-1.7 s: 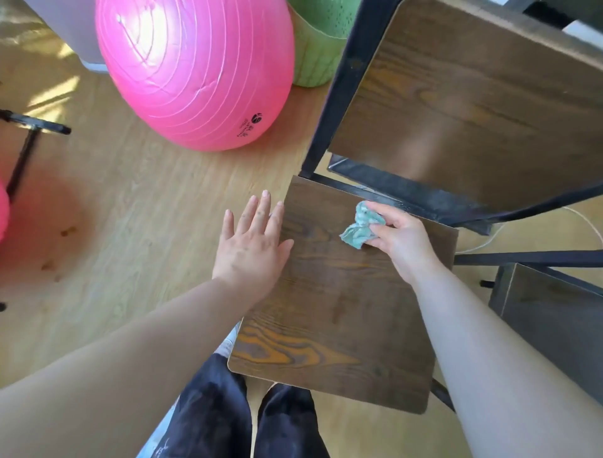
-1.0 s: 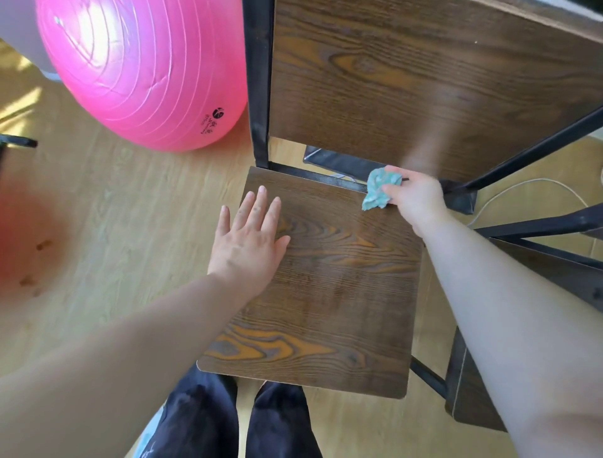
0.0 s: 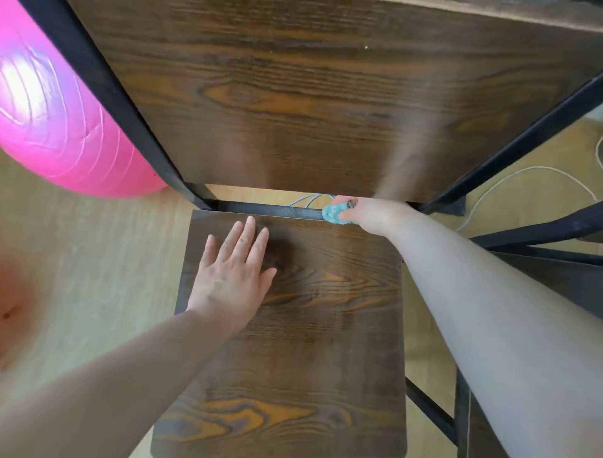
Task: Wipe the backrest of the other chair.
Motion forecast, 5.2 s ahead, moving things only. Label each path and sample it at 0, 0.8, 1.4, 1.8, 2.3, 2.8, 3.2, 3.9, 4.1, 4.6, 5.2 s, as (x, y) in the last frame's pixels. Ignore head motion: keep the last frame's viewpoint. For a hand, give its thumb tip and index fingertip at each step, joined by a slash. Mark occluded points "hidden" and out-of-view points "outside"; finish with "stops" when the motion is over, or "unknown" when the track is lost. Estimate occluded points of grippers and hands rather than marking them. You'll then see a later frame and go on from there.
crumpled teal cleaning cloth: (335, 213) (317, 213) (230, 205) (225, 203) (223, 207) (237, 236) (242, 232) (159, 265) (220, 253) (257, 275) (189, 365)
left hand: (271, 261)/(261, 222) (265, 265)/(255, 227) (215, 259)/(202, 223) (199, 260)/(184, 223) (187, 280)/(174, 240) (183, 301)/(169, 259) (172, 294)/(157, 252) (115, 300)/(103, 258) (123, 302)/(108, 260) (156, 348)/(148, 304) (170, 385)/(161, 337)
right hand: (340, 214)/(341, 212) (327, 209)/(316, 201) (239, 197)/(232, 196) (236, 199)/(218, 196) (234, 202)/(218, 198) (255, 244)/(240, 236) (251, 242)/(243, 233) (170, 279)/(166, 278) (224, 267)/(226, 251) (265, 295)/(259, 284) (212, 383)/(203, 386)

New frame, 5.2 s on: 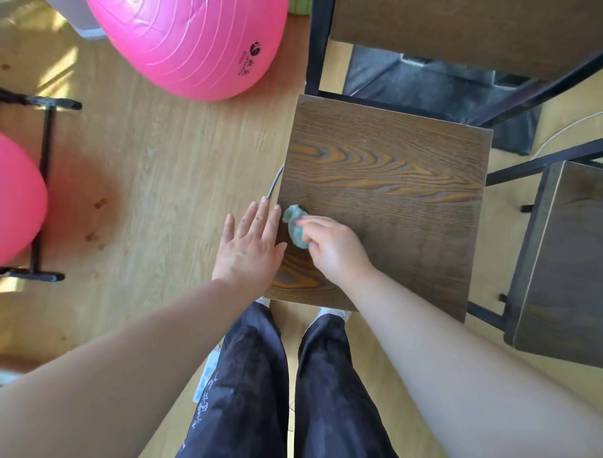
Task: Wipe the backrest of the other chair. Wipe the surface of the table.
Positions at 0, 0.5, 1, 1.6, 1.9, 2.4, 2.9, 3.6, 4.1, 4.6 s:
crumpled teal cleaning cloth: (297, 226) (436, 173) (349, 139) (317, 232) (372, 223) (417, 242) (326, 241) (245, 294) (234, 288) hidden
left hand: (282, 238)/(273, 201) (317, 226)/(304, 190) (319, 199)/(302, 164) (306, 210)/(290, 175) (309, 231)/(294, 195) (288, 248)/(279, 211) (251, 263)/(243, 225) (205, 289)/(197, 250) (155, 270)/(135, 202) unknown
right hand: (316, 242)/(307, 244) (441, 185)/(439, 175) (356, 157)/(354, 145) (333, 244)/(325, 240) (386, 240)/(380, 231) (421, 262)/(420, 245) (337, 262)/(330, 262) (256, 309)/(249, 304) (234, 303)/(244, 293) unknown

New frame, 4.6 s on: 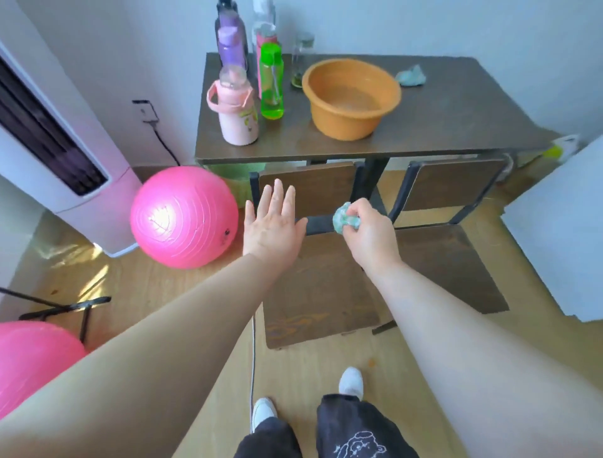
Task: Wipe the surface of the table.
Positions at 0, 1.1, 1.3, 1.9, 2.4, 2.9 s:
crumpled teal cleaning cloth: (344, 219) (574, 125) (551, 104) (507, 89) (459, 108) (455, 116)
left hand: (301, 216)/(288, 184) (528, 118)/(512, 83) (512, 95)/(499, 64) (472, 87)/(461, 66) (443, 110)/(430, 96) (450, 109)/(437, 94)
right hand: (345, 225)/(351, 209) (578, 131)/(580, 113) (554, 109)/(558, 90) (509, 93)/(512, 78) (468, 110)/(462, 106) (459, 115)/(456, 110)

